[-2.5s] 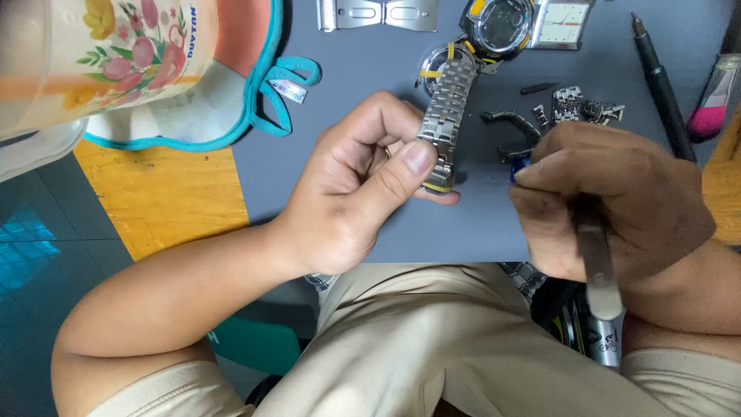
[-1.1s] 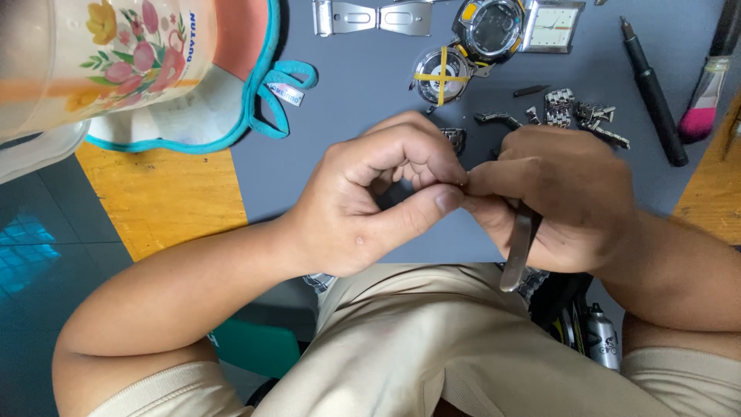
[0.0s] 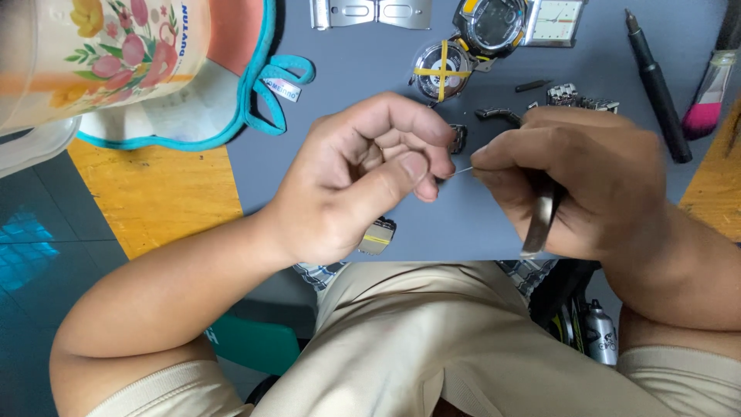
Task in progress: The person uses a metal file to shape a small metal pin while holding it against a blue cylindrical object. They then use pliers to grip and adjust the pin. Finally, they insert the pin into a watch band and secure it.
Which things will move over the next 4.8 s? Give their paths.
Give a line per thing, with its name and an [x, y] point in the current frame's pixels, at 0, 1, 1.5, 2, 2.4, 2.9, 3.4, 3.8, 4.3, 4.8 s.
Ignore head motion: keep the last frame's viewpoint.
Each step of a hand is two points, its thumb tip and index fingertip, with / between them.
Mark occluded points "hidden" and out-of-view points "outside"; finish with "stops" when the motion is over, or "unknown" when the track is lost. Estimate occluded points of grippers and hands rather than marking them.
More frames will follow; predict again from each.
steel tweezers: [544, 206] [560, 222] [552, 215] [705, 200] [725, 152] [657, 153] [668, 145] [678, 149] outside outside
small thin metal pin: [464, 170] [470, 193] [463, 190] [601, 151] [615, 103] [588, 96] [593, 92] [596, 95] [597, 60] [604, 63]
left hand: [421, 160]/[442, 141] [448, 191]/[442, 189] [437, 191]/[439, 193] [609, 160]/[591, 147] [609, 96]/[592, 68] [586, 80]/[582, 74] [583, 77]/[583, 71] [589, 81]/[585, 75] [584, 60]/[566, 66] [591, 64]/[575, 64]
right hand: [484, 149]/[485, 156] [480, 187]/[493, 172] [476, 187]/[488, 172] [637, 146]/[623, 123] [650, 106]/[650, 87] [591, 125]/[612, 98] [597, 124]/[622, 75] [599, 120]/[616, 85] outside/[726, 20] [628, 116]/[698, 57]

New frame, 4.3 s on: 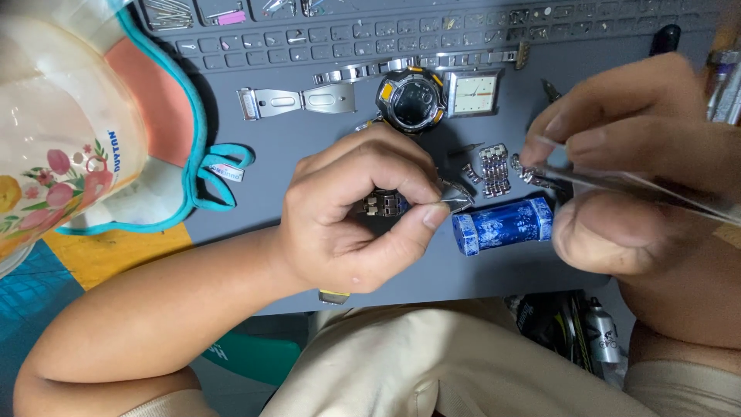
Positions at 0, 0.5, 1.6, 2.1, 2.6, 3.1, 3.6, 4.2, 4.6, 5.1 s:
steel tweezers: [643, 191] [603, 222] [569, 280] [571, 260] [588, 251] [597, 265] [595, 271] [591, 235] hidden hidden
small thin metal pin: [454, 202] [460, 204] [457, 212] [471, 225] [464, 229] [480, 237] [479, 240] [482, 240] [480, 242] [489, 248]
left hand: [440, 205]/[432, 201] [445, 209]/[441, 199] [443, 214]/[440, 217] [447, 227]/[452, 227] [447, 234]/[454, 225] [460, 242]/[474, 236] [460, 246]/[472, 236] [461, 241]/[471, 231] [458, 244]/[468, 230] [471, 266]/[480, 252]
right hand: [598, 216]/[579, 154] [512, 220]/[560, 180] [509, 294]/[528, 279] [535, 270]/[576, 268] [549, 277]/[590, 254] [556, 280]/[593, 266] [550, 281]/[586, 273] [545, 243]/[548, 208] [498, 243]/[509, 210] [509, 264]/[511, 228]

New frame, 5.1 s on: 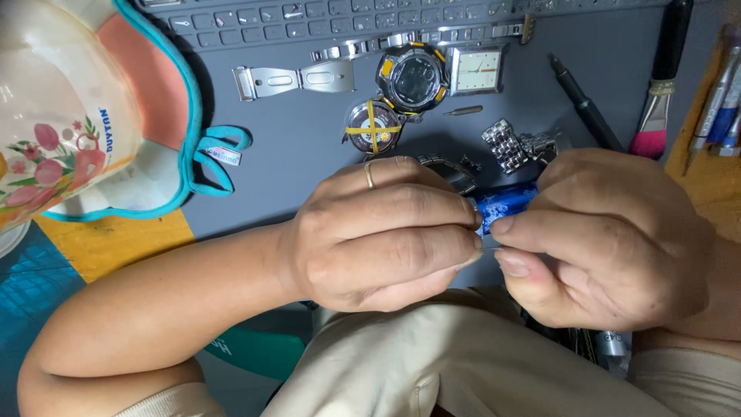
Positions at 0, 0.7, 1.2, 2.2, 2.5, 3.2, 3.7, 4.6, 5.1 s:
steel tweezers: hidden [599, 135] [600, 124] [605, 22] [679, 80] [618, 222] [593, 266] [587, 287] [578, 299]
small thin metal pin: [486, 235] [476, 240] [474, 227] [467, 202] [467, 204] [467, 209] [469, 212] [474, 237] [468, 254]
left hand: [466, 253]/[476, 239] [459, 256]/[467, 239] [461, 229]/[452, 240] [448, 208]/[437, 220] [449, 208]/[438, 216] [452, 216]/[443, 218] [458, 221]/[448, 221] [460, 240]/[449, 244] [455, 255]/[450, 255]
right hand: [507, 253]/[509, 216] [495, 262]/[500, 233] [486, 247]/[490, 223] [596, 47]/[569, 38] [708, 112]/[603, 32] [582, 235]/[611, 234] [524, 296]/[563, 269] [546, 308]/[559, 290] [551, 311]/[550, 295]

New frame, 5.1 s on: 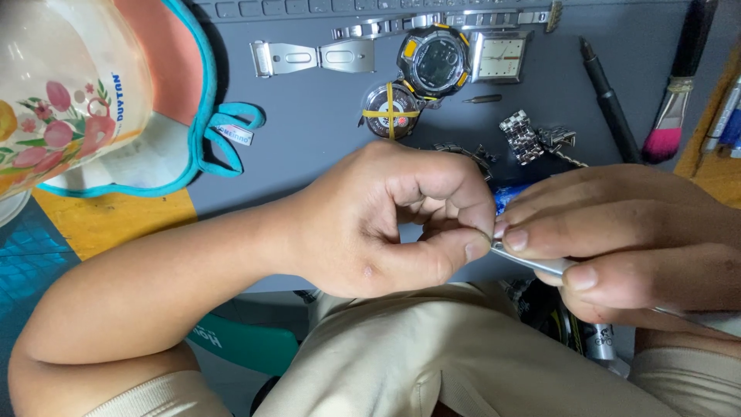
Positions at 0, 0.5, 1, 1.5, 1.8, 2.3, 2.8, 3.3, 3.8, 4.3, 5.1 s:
steel tweezers: [608, 290] [609, 288] [649, 230] [647, 207] [648, 210] [645, 218] [625, 255] [610, 278] [610, 278] [605, 286] [606, 286]
small thin metal pin: [493, 243] [496, 241] [504, 195] [507, 194] [514, 196] [514, 189] [504, 195] [497, 213] [500, 222] [497, 230] [497, 233]
left hand: [482, 244]/[477, 244] [485, 244]/[479, 241] [492, 198]/[474, 201] [488, 193]/[488, 192] [496, 200]/[497, 194] [493, 200]/[496, 190] [490, 199]/[487, 201] [483, 220]/[484, 219] [485, 225]/[480, 223] [484, 229]/[482, 233] [481, 233]/[484, 236]
right hand: [577, 303]/[579, 285] [581, 311]/[587, 291] [578, 237]/[643, 216] [571, 223]/[629, 180] [571, 220]/[631, 192] [579, 223]/[634, 204] [555, 257]/[609, 252] [537, 266]/[587, 269] [557, 290]/[596, 271] [572, 303]/[582, 276] [576, 303]/[590, 280]

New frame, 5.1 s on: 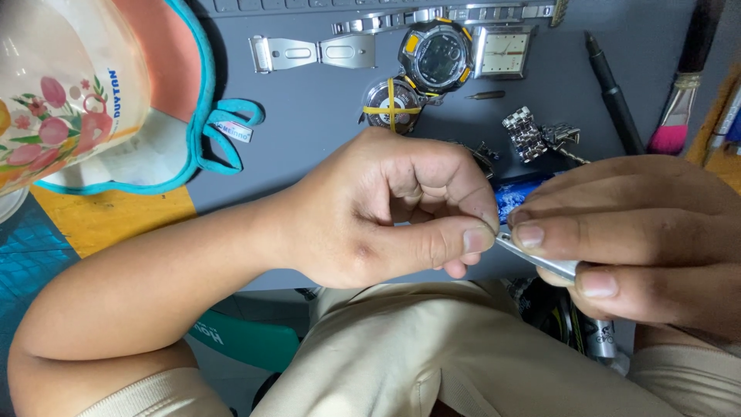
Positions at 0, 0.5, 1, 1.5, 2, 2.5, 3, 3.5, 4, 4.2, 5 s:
left hand: [481, 238]/[485, 240] [484, 247]/[487, 249] [491, 250]/[491, 239] [494, 238]/[498, 217] [484, 242]/[499, 218] [480, 245]/[499, 219] [485, 237]/[500, 216] [479, 241]/[498, 216] [473, 244]/[489, 222] [477, 240]/[487, 219] [478, 234]/[488, 217]
right hand: [578, 308]/[592, 286] [592, 315]/[585, 298] [556, 303]/[590, 288] [575, 300]/[615, 270] [550, 277]/[612, 272] [550, 273]/[610, 274] [550, 275]/[609, 276] [561, 290]/[603, 280] [552, 278]/[594, 268] [548, 293]/[601, 286] [548, 295]/[582, 284]

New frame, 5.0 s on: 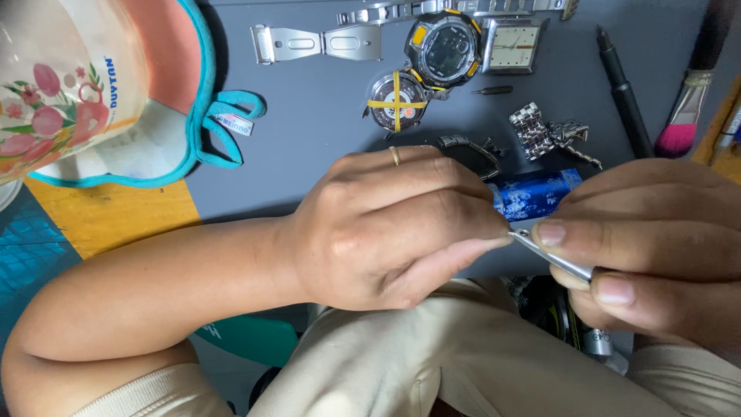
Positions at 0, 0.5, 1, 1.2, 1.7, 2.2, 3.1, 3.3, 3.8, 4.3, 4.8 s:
steel tweezers: [616, 292] [606, 291] [618, 299] [618, 302] [615, 320] [613, 320] [657, 297] [711, 256] [622, 272] [585, 294] [599, 297]
small thin metal pin: [512, 234] [508, 235] [519, 241] [518, 246] [516, 257] [515, 257] [520, 253] [523, 260] [514, 245] [502, 232] [510, 242]
left hand: [496, 238]/[506, 220] [487, 237]/[509, 231] [502, 249]/[514, 231] [506, 252]/[510, 233] [503, 256]/[511, 250] [501, 258]/[509, 251] [497, 243]/[498, 244] [500, 253]/[499, 250] [496, 239]/[489, 251] [492, 239]/[477, 245] [494, 268]/[493, 229]
right hand: [561, 301]/[602, 292] [566, 304]/[592, 288] [544, 274]/[588, 286] [561, 304]/[596, 296] [561, 304]/[603, 322] [557, 303]/[600, 318] [606, 316]/[684, 307] [633, 271]/[675, 231] [513, 246]/[523, 211] [531, 246]/[514, 221] [540, 237]/[530, 224]

